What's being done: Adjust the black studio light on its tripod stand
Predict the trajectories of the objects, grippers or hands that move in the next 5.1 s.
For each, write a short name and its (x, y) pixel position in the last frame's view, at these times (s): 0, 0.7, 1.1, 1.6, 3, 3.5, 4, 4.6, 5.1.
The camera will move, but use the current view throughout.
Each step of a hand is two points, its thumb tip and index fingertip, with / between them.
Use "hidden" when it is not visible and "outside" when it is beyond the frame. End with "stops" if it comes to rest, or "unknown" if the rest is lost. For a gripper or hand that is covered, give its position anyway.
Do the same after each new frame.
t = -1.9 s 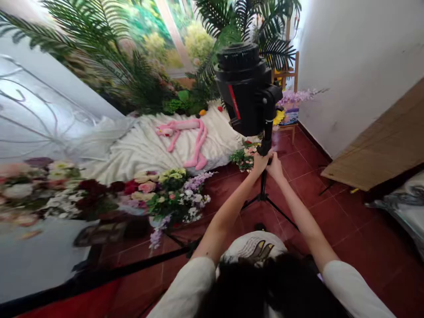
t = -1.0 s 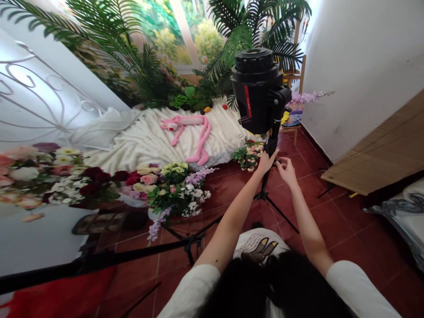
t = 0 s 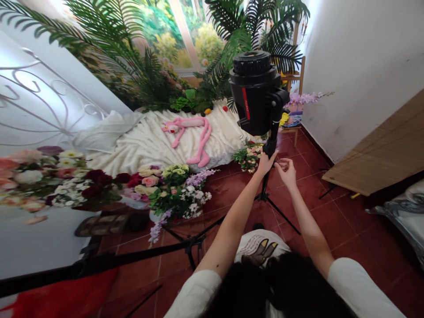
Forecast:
black studio light with red stripe on tripod stand: (271, 143) (272, 143) (274, 145) (239, 196) stops
black dome reflector lamp on tripod stand: (91, 264) (91, 264) (91, 264) (91, 264) outside outside outside outside outside
left hand: (278, 151)/(277, 153) (279, 151)/(277, 154) (269, 164)/(268, 157) (232, 202)/(235, 202) (72, 257)/(80, 258) (29, 281)/(50, 263) (46, 273)/(69, 258) stops
right hand: (276, 164)/(281, 161) (277, 159)/(280, 160) (278, 160)/(281, 161) (279, 159)/(279, 169) (114, 233)/(116, 234) unknown

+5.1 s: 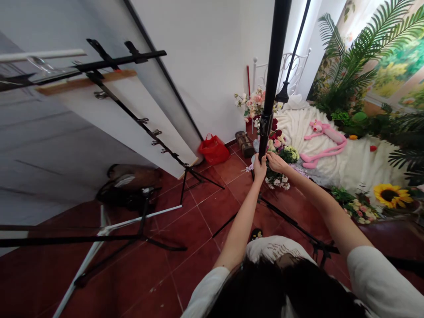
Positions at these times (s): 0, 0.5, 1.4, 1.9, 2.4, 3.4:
black dome reflector lamp on tripod stand: (265, 125) (265, 125) (264, 127) (263, 147) (263, 149) (262, 152)
right hand: (269, 161)/(264, 155) (278, 182)/(273, 180) (255, 135)/(265, 113) (257, 158)/(259, 143) (259, 161)/(260, 144) (271, 167)/(266, 154)

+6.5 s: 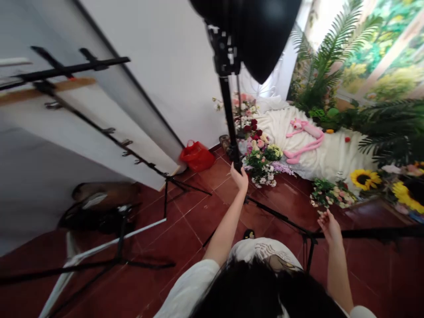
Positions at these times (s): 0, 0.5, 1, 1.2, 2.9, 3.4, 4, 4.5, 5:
black studio light with red stripe on tripod stand: (391, 233) (391, 233) (394, 225) (395, 226) (401, 221) outside outside outside outside
left hand: (246, 165)/(238, 161) (322, 210)/(321, 207) outside/(414, 242) outside/(412, 241) (410, 246)/(406, 227) (421, 243)/(411, 235) (421, 242)/(411, 241) (421, 241)/(408, 243) (420, 241)/(408, 243)
right hand: (325, 208)/(325, 214) (379, 264)/(376, 272) (407, 262)/(400, 262) (413, 255)/(407, 260) (402, 222)/(400, 220) outside outside (412, 260)/(419, 260) (408, 251)/(406, 256)

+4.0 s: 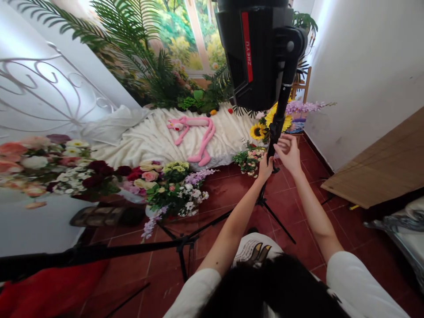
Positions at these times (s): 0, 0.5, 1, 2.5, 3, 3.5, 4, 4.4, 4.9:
black studio light with red stripe on tripod stand: (276, 131) (275, 132) (276, 130) (276, 131) (276, 130) (277, 129) (253, 184) stops
black dome reflector lamp on tripod stand: (83, 254) (83, 254) (83, 254) (83, 254) (83, 254) (83, 254) (83, 254) (83, 254) (69, 237)
left hand: (272, 156)/(273, 157) (272, 156)/(273, 160) (271, 156)/(273, 159) (272, 156)/(273, 160) (272, 157)/(273, 159) (273, 156)/(274, 156) (241, 201)/(244, 201) (143, 239)/(142, 243) (76, 244)/(66, 252)
right hand: (274, 145)/(279, 137) (276, 170)/(280, 165) (275, 165)/(276, 168) (274, 166)/(276, 163) (278, 164)/(279, 165) (276, 161)/(274, 168) (255, 175)/(256, 177) (205, 196)/(211, 196) (150, 224)/(161, 223)

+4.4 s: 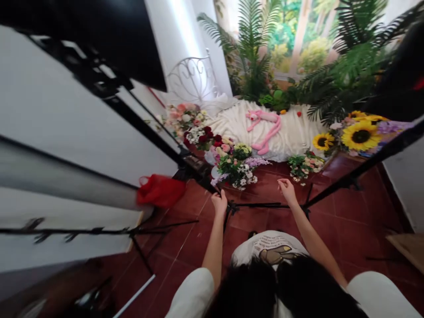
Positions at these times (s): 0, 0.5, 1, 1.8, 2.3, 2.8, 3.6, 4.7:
black dome reflector lamp on tripod stand: (189, 170) (189, 168) (187, 168) (189, 168) (186, 170) (184, 166) (172, 154) (177, 153)
left hand: (225, 189)/(222, 192) (203, 172)/(194, 175) (203, 173)/(198, 173) (204, 174)/(196, 175) (203, 177)/(198, 173) (204, 178)/(199, 173) (200, 178)/(199, 174) (192, 174)/(201, 173)
right hand: (278, 180)/(279, 182) (239, 181)/(242, 184) (197, 167)/(204, 172) (212, 170)/(212, 170) (201, 178)/(197, 165) (179, 177)/(182, 167) (161, 164)/(169, 156) (209, 175)/(200, 170)

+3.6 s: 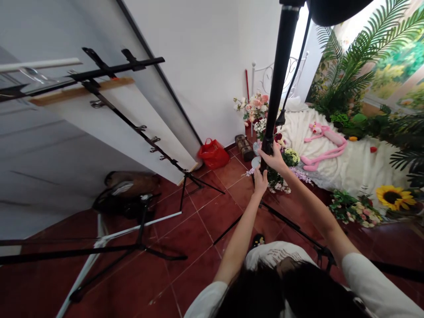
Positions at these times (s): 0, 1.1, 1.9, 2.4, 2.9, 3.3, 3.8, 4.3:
right hand: (257, 148)/(261, 144) (272, 172)/(266, 163) (266, 160)/(268, 159) (268, 161)/(267, 160) (272, 161)/(273, 162) (271, 161)/(269, 162) (269, 158)/(273, 164) (267, 159)/(271, 162)

